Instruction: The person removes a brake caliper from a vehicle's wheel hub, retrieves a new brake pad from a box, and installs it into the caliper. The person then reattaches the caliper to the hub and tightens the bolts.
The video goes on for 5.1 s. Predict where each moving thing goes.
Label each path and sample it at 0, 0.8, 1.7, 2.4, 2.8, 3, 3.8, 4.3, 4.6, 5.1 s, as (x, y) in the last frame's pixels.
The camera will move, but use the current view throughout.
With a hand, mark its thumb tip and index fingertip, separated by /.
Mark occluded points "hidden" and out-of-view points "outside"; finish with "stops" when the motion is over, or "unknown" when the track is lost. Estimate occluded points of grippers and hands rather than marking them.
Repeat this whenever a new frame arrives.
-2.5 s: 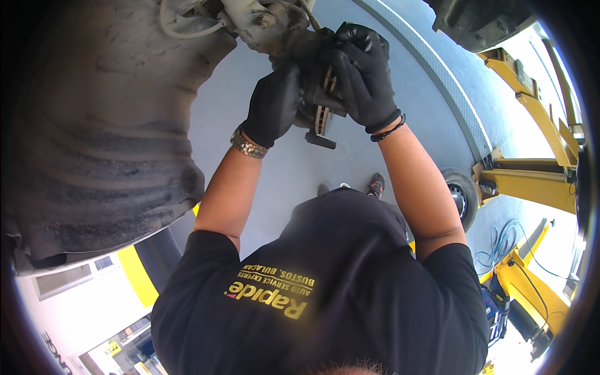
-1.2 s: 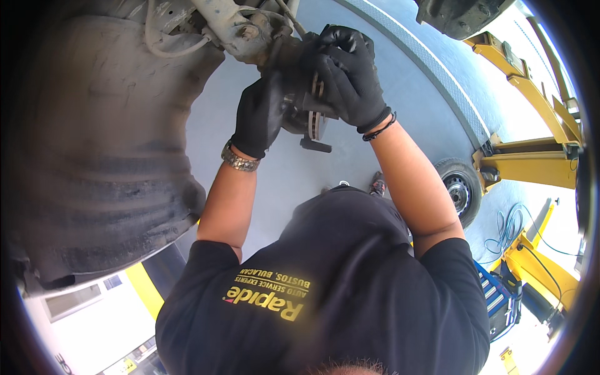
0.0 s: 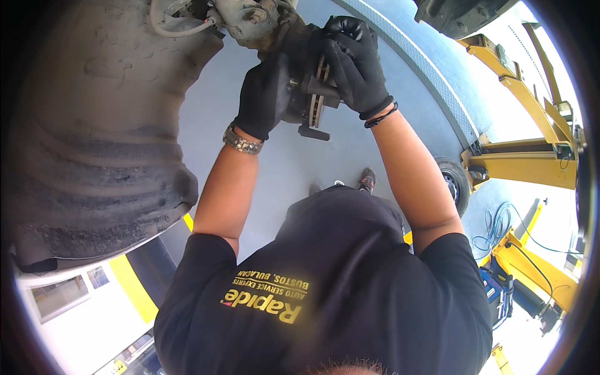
dark steel caliper guide pin: hidden (284, 124) hidden hidden hidden hidden hidden (246, 113) (263, 117) (335, 184)
left hand: (289, 79)/(290, 60) (269, 120)/(265, 123) (298, 117)/(303, 112) (293, 119)/(298, 110) (294, 117)/(299, 109) (292, 118)/(297, 109) (293, 118)/(298, 108) (240, 104)/(243, 115) (228, 106)/(242, 124) (312, 153)/(321, 156)
right hand: (331, 50)/(323, 36) (333, 47)/(324, 37) (334, 40)/(333, 27) (331, 44)/(325, 33) (328, 45)/(320, 38) (329, 44)/(321, 39) (329, 44)/(324, 36) (325, 47)/(316, 33) (323, 47)/(312, 39) (354, 173)/(356, 159)

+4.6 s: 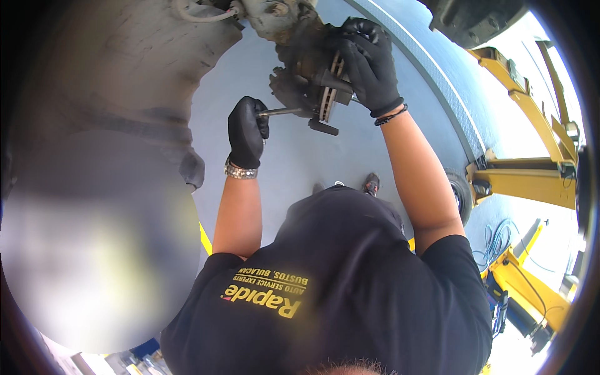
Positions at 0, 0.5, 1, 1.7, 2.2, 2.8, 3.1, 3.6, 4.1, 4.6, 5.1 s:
dark steel caliper guide pin: (278, 112) (344, 182) (378, 192) (398, 235) (306, 218) (275, 194) (246, 213) (242, 259) (349, 352) outside (343, 374)
small silver wrench: (263, 140) hidden hidden hidden hidden hidden hidden hidden (313, 355) (312, 373) hidden
clear plastic parts bag with label: hidden hidden (447, 363) (447, 363) (447, 363) (447, 363) (447, 363) outside outside outside (335, 373)
gold caliper guide pin: hidden hidden hidden hidden hidden hidden hidden hidden outside outside (323, 370)
left hand: (245, 98)/(258, 117) (325, 150)/(333, 154) (387, 172)/(397, 164) (411, 219)/(414, 212) (309, 209)/(305, 206) (284, 181)/(282, 182) (245, 203)/(242, 209) (238, 253)/(242, 251) (334, 351)/(344, 349) (326, 373)/outside (323, 372)/(328, 370)
right hand: (344, 50)/(334, 40) (362, 175)/(365, 161) (429, 298)/(437, 297) (406, 296)/(405, 293) (384, 283)/(382, 285) (389, 275)/(391, 272) (456, 359)/(455, 358) outside outside outside outside

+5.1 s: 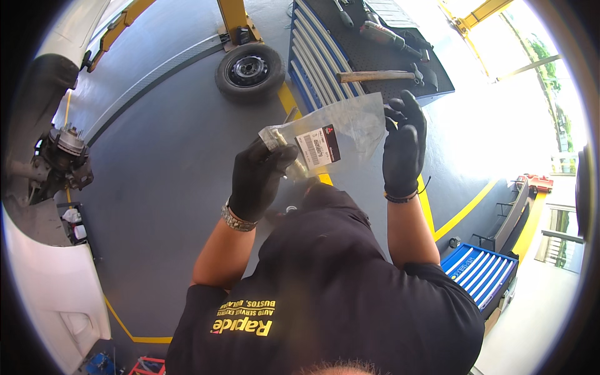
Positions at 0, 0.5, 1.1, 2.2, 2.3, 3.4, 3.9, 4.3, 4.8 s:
dark steel caliper guide pin: (290, 116) (321, 67) (373, 22) hidden hidden hidden hidden (201, 66) (212, 51)
small silver wrench: hidden hidden hidden hidden hidden (300, 75) (273, 54) (258, 43) (244, 33)
clear plastic parts bag with label: (323, 139) (331, 99) (383, 59) (377, 64) (373, 69) (318, 33) (237, 67) (209, 55) (288, 22)
gold caliper guide pin: (289, 153) (340, 97) (388, 59) (368, 66) (363, 72) (430, 63) hidden hidden hidden
blue tool cart drawer with silver handle: (336, 58) (336, 58) (336, 58) (336, 58) (336, 58) (336, 58) (326, 51) (321, 51) (295, 52)
left hand: (288, 151)/(293, 145) (317, 90)/(323, 90) (377, 37)/(374, 39) (367, 58)/(364, 56) (364, 63)/(360, 60) (296, 44)/(299, 43) (222, 81)/(225, 88) (207, 75)/(207, 72) (287, 42)/(282, 36)
right hand: (405, 122)/(405, 90) (330, 126)/(340, 55) (385, 74)/(389, 40) (371, 35)/(365, 45) (364, 40)/(360, 53) (452, 62)/(436, 52) (325, 79)/(324, 73) (327, 86)/(327, 83) (266, 88)/(268, 90)

